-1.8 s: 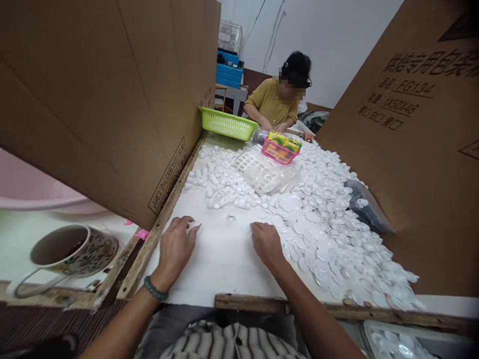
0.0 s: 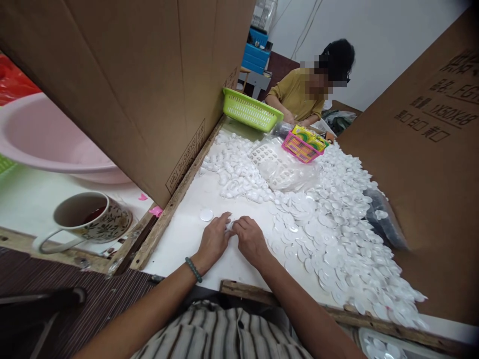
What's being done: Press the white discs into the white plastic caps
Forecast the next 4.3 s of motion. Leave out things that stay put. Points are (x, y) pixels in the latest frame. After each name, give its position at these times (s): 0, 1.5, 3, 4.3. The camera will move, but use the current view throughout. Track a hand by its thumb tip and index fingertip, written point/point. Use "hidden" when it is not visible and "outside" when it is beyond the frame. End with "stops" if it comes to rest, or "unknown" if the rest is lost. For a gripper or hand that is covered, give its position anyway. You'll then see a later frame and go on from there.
white round plastic cap: (230, 226) (237, 238) (201, 220) (201, 220)
left hand: (230, 231)/(232, 215) (242, 239)/(230, 230) (250, 226)/(252, 221) (248, 226)/(252, 221)
right hand: (238, 230)/(231, 234) (234, 242)/(235, 233) (260, 223)/(254, 224) (261, 223)/(255, 226)

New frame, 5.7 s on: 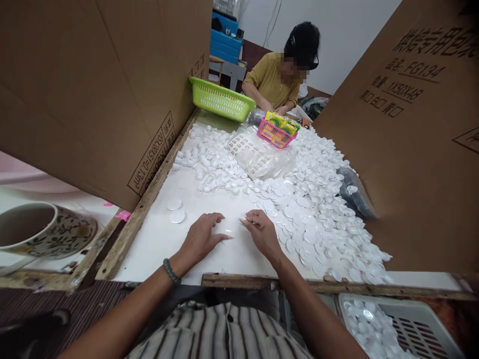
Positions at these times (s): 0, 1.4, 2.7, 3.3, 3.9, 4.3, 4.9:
white round plastic cap: (228, 228) (224, 237) (229, 238) (225, 239) (223, 243) (223, 242) (220, 234)
left hand: (228, 235)/(225, 220) (226, 242)/(228, 229) (226, 243)/(228, 231) (225, 243)/(229, 230) (226, 239)/(221, 236) (226, 238)/(217, 231) (223, 237)/(213, 229)
right hand: (244, 220)/(243, 224) (236, 240)/(229, 242) (241, 235)/(238, 237) (236, 239)/(228, 245) (228, 245)/(223, 231) (226, 244)/(221, 236) (216, 242)/(218, 229)

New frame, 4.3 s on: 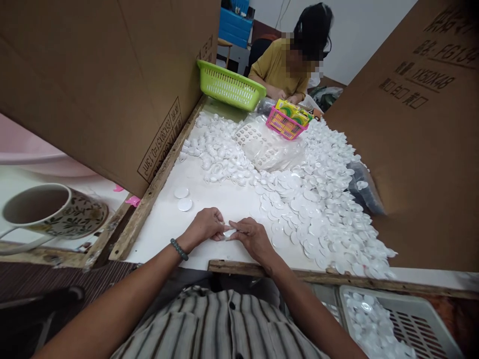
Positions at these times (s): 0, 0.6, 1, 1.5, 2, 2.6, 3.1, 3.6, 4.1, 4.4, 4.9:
white round plastic cap: (229, 232) (226, 224) (216, 214) (209, 203) stops
white round plastic cap: hidden hidden hidden (254, 198) (255, 212) (254, 211) (251, 212) (250, 213) (238, 219) (239, 219) (237, 227)
left hand: (232, 228)/(223, 222) (230, 227)/(220, 220) (218, 212)/(212, 206) (239, 212)/(242, 205) (251, 217)/(256, 207) (252, 215)/(254, 208) (249, 217)/(253, 209) (249, 218)/(250, 210) (242, 218)/(234, 213) (240, 213)/(233, 212) (239, 221)/(231, 219)
right hand: (231, 234)/(227, 226) (222, 232)/(224, 220) (229, 206)/(228, 198) (253, 197)/(254, 201) (262, 214)/(259, 220) (262, 215)/(259, 220) (259, 214)/(257, 220) (255, 209)/(251, 207) (239, 223)/(235, 217) (238, 226)/(239, 214) (232, 230)/(237, 222)

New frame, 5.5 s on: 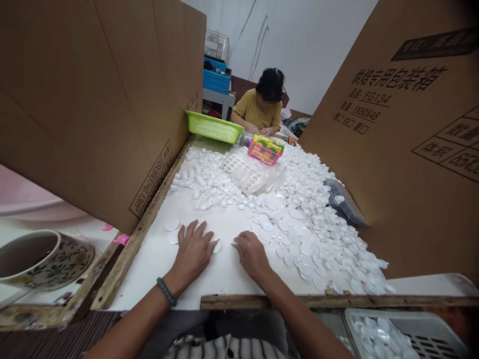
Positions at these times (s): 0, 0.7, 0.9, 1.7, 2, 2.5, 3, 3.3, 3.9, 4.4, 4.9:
white round plastic cap: (216, 245) (191, 243) stops
white round plastic cap: hidden (236, 220) (237, 231) (225, 236) (225, 234) (231, 246) (232, 247) (231, 251) (217, 243) (204, 237) (204, 237)
white round plastic cap: hidden hidden hidden hidden hidden hidden hidden hidden hidden (239, 217) (235, 228)
left hand: (215, 242)/(215, 238) (230, 242)/(230, 230) (236, 240)/(238, 222) (225, 241)/(226, 224) (225, 241)/(227, 225) (231, 240)/(227, 240) (233, 242)/(227, 243) (231, 246)/(225, 245) (228, 250)/(231, 243) (245, 250)/(245, 242) (228, 238)/(231, 226)
right hand: (237, 244)/(235, 247) (237, 220)/(237, 224) (245, 233)/(243, 237) (237, 237)/(233, 244) (234, 236)/(231, 243) (236, 252)/(230, 241) (234, 250)/(232, 245) (233, 249)/(232, 247) (242, 210)/(237, 207) (239, 214)/(240, 219) (239, 227)/(237, 230)

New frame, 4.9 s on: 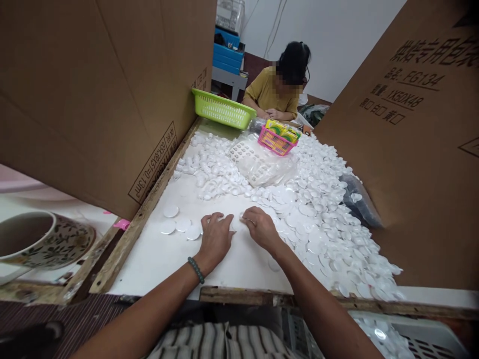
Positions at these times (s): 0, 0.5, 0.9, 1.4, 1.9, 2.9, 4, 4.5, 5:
white round plastic cap: (238, 220) (234, 224) (238, 231) (244, 244) (243, 244) hidden (202, 229) stops
white round plastic cap: hidden hidden hidden hidden hidden (239, 204) (234, 221) (240, 233) (242, 233)
left hand: (231, 230)/(234, 218) (231, 229)/(235, 219) (237, 235)/(239, 229) (243, 240)/(235, 236) (242, 242)/(234, 239) (213, 232)/(215, 226) (230, 229)/(233, 215) (240, 230)/(235, 225) (241, 232)/(233, 228)
right hand: (243, 219)/(240, 222) (244, 227)/(239, 233) (244, 227)/(240, 232) (242, 249)/(241, 241) (236, 247)/(241, 239) (247, 213)/(239, 208) (241, 223)/(238, 229) (245, 235)/(238, 227) (241, 237)/(241, 236)

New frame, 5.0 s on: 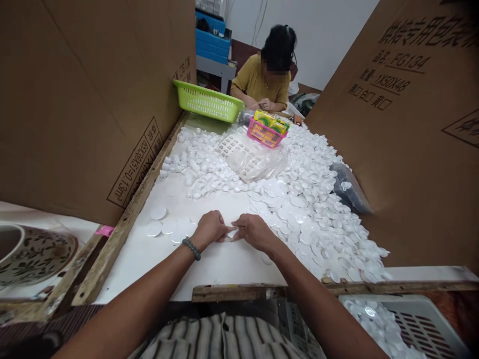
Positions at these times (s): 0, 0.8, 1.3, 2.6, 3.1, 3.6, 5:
white round plastic cap: (232, 231) (235, 234) hidden (187, 222) stops
white round plastic cap: hidden hidden hidden (226, 217) (222, 220) (226, 221) (233, 239)
left hand: (234, 229)/(226, 225) (233, 230)/(226, 230) (228, 235)/(230, 227) (226, 224)/(225, 215) (220, 224)/(221, 211) (222, 226)/(225, 215) (234, 233)/(225, 230)
right hand: (234, 234)/(234, 233) (229, 242)/(231, 233) (256, 202)/(251, 204) (239, 190)/(237, 191) (232, 219)/(227, 226) (230, 219)/(229, 225) (229, 248)/(230, 239)

